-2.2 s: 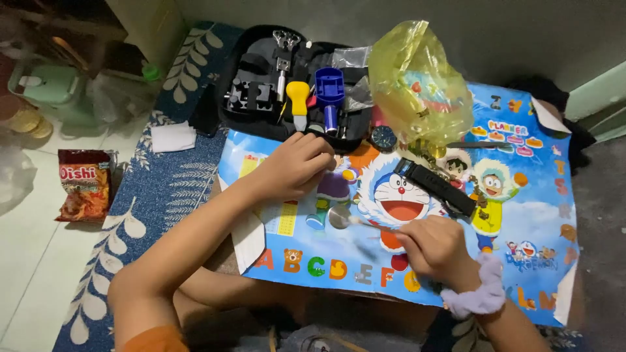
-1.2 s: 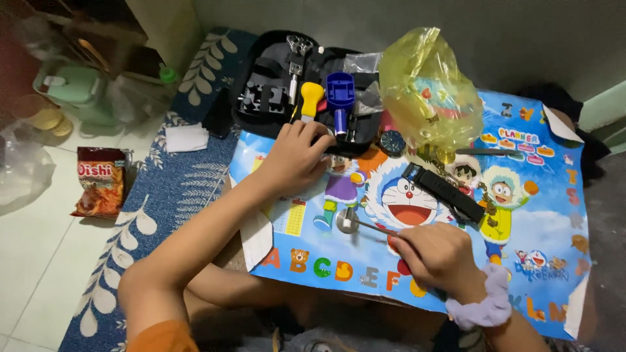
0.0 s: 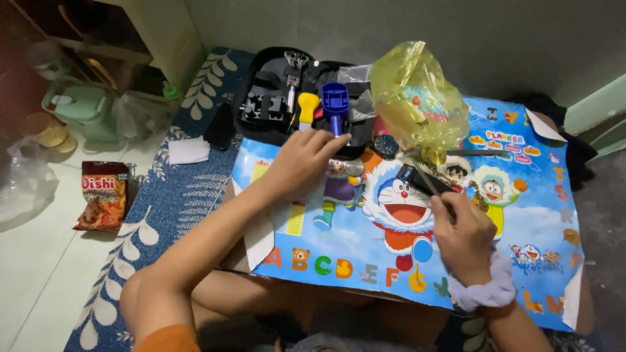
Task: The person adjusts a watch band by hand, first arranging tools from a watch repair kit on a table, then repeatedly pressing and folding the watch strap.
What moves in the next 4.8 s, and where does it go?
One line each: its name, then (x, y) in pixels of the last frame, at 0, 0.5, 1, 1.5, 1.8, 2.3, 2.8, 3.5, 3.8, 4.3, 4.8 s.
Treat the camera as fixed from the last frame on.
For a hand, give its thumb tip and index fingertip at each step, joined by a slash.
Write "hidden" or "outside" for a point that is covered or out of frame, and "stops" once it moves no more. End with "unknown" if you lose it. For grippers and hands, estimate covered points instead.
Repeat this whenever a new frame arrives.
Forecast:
small metal hammer: (432, 190) (397, 209) stops
yellow-handled pry tool: (307, 109) (307, 109) (316, 110) hidden hidden hidden hidden hidden (403, 179) stops
blue watch link remover: (335, 104) (335, 104) (335, 104) (335, 104) (342, 73) (346, 74) (350, 87) (358, 110) (362, 123) (367, 124) (372, 126)
red-handled case knife: (319, 113) (319, 113) (314, 112) (310, 111) (319, 116) (333, 124) (344, 131) (342, 131) (341, 132) (340, 131) (426, 75)
black watch strap bundle: (428, 184) (439, 181) (448, 183) (448, 183) (448, 183) (448, 183) (448, 183) (448, 183) (448, 183) (448, 183) hidden
left hand: (334, 151)/(350, 134) (313, 133)/(300, 116) (316, 125)/(312, 126) (331, 172)/(326, 163) (334, 180)/(328, 165) (332, 179)/(328, 163) (327, 164)/(325, 137) (314, 140)/(315, 128) (319, 134)/(312, 137) (325, 162)/(325, 167) (332, 162)/(316, 164)
right hand: (437, 197)/(439, 203) (409, 211)/(410, 208) (398, 216)/(397, 209) (312, 127)/(308, 116) (308, 96)/(307, 80) (295, 87)/(309, 79) (348, 133)/(345, 117) (336, 141)/(341, 132) (342, 120)/(345, 118) (348, 117)/(349, 121) (407, 82)/(423, 84)

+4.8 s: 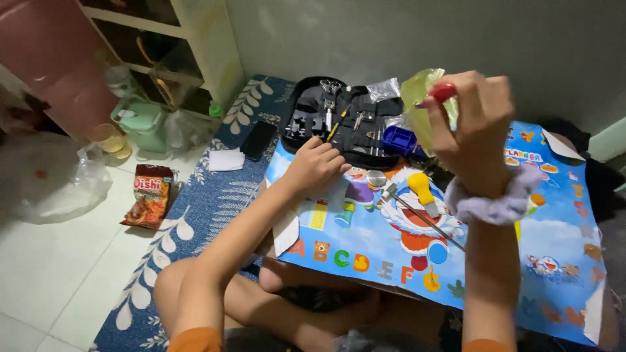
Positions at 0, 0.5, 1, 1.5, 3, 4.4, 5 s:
red-handled case knife: (439, 94) (411, 149) (382, 138) (377, 137) (374, 142) (383, 132) (357, 145)
left hand: (353, 165)/(337, 167) (341, 158)/(331, 163) (336, 155)/(326, 161) (334, 159)/(336, 151) (344, 170)/(355, 153) (346, 170)/(360, 143) (345, 171)/(352, 145)
right hand: (423, 96)/(436, 98) (418, 159)/(422, 154) (383, 145)/(381, 138) (377, 143)/(382, 136) (378, 135)/(376, 144) (387, 121)/(390, 129) (362, 137)/(364, 147)

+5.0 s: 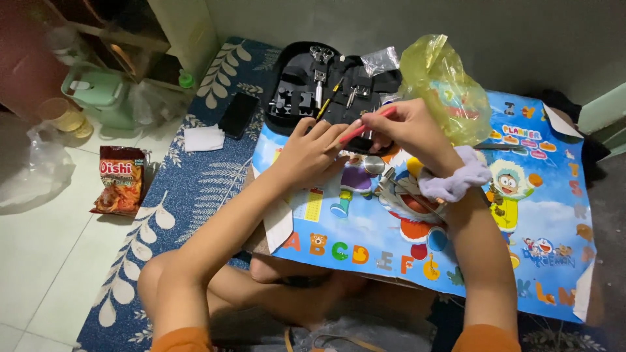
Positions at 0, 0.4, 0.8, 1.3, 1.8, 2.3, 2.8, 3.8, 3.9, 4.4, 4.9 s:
blue watch link remover: (392, 113) (392, 113) (392, 113) (392, 113) (392, 113) (392, 113) (392, 113) (394, 105) (392, 107) (388, 90) (371, 105)
red-handled case knife: (361, 129) (381, 122) (378, 123) (363, 141) (361, 140) (411, 123) (414, 120) (369, 121) stops
left hand: (347, 157)/(354, 128) (351, 155)/(357, 118) (349, 157)/(355, 123) (347, 156)/(357, 118) (347, 156)/(358, 123) (340, 143)/(354, 115) (338, 149)/(337, 134) (328, 127)/(328, 105) (319, 121)/(319, 98) (310, 118)/(302, 88) (316, 115)/(312, 94)
right hand: (366, 120)/(368, 130) (384, 113)/(390, 125) (382, 107)/(385, 128) (364, 143)/(358, 142) (370, 144)/(362, 140) (424, 125)/(425, 119) (417, 117)/(425, 111) (380, 125)/(380, 113) (378, 129)/(377, 113) (392, 113)/(395, 72) (382, 154)/(383, 148)

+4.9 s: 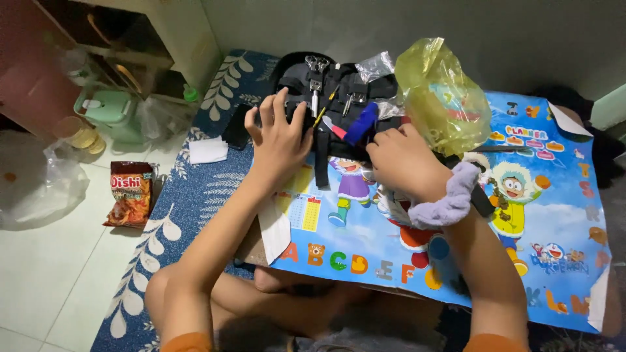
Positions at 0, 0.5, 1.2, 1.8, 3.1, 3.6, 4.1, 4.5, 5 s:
round dark-dial watch head: hidden hidden hidden (415, 142) (425, 122) (406, 122) (405, 119) (404, 111) (410, 112)
left hand: (307, 126)/(302, 106) (322, 95)/(307, 89) (311, 100)/(311, 105) (331, 99)/(321, 99) (403, 147)/(393, 128) (398, 117)/(383, 121) (400, 116)/(391, 111) (410, 105)/(400, 98) (413, 115)/(395, 100)
right hand: (375, 161)/(377, 155) (407, 156)/(400, 136) (401, 160)/(395, 138) (416, 159)/(412, 137) (429, 138)/(429, 103) (417, 129)/(414, 106) (422, 116)/(416, 104) (421, 111)/(418, 111) (427, 117)/(419, 126)

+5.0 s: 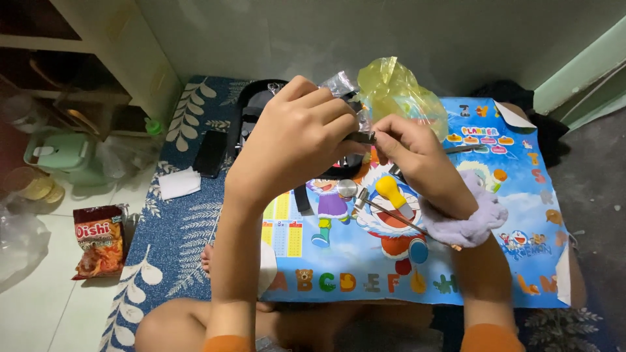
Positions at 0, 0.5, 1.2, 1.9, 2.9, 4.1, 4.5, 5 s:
round dark-dial watch head: (360, 138) (374, 108) (395, 120) (400, 112) (397, 119) hidden (374, 224) (373, 219)
left hand: (362, 143)/(342, 131) (371, 94)/(370, 98) (385, 100)/(393, 121) (388, 106)/(387, 114) (387, 124)/(397, 103) (393, 153)/(392, 149) (366, 233)/(369, 222) (365, 228)/(369, 211)
right hand: (378, 139)/(372, 148) (380, 132)/(392, 114) (400, 120)/(426, 88) (411, 118)/(414, 97) (405, 124)/(409, 108) (433, 143)/(438, 148) (384, 223)/(383, 219) (379, 215)/(377, 207)

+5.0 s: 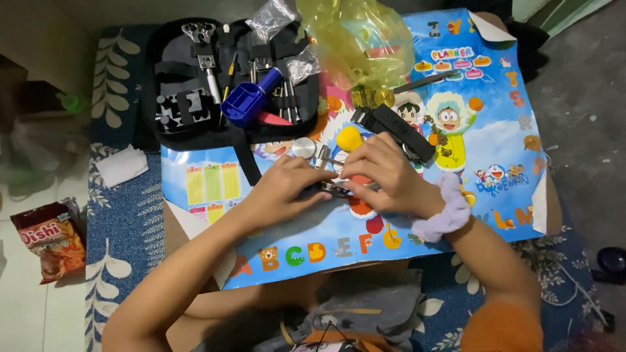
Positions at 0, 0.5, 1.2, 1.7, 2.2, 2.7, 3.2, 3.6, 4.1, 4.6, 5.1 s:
round dark-dial watch head: (336, 188) (330, 187) (330, 189) (327, 190) (331, 181) (328, 180) (330, 182) (329, 179) (326, 177) (328, 178) (273, 143)
left hand: (330, 198)/(334, 176) (327, 196)/(329, 177) (323, 202)/(335, 166) (320, 199)/(328, 152) (314, 191)/(301, 125) (313, 184)/(304, 131) (318, 185)/(310, 143) (315, 181)/(306, 145) (313, 178)/(304, 145) (313, 176)/(306, 151) (297, 156)/(276, 135)
right hand: (342, 184)/(339, 174) (337, 188)/(335, 182) (333, 182)/(338, 178) (332, 196)/(336, 181) (342, 190)/(343, 179) (345, 184)/(343, 178) (345, 176)/(347, 180) (348, 169)/(346, 181) (342, 177)/(343, 176) (343, 175)/(343, 176) (353, 164)/(356, 171)

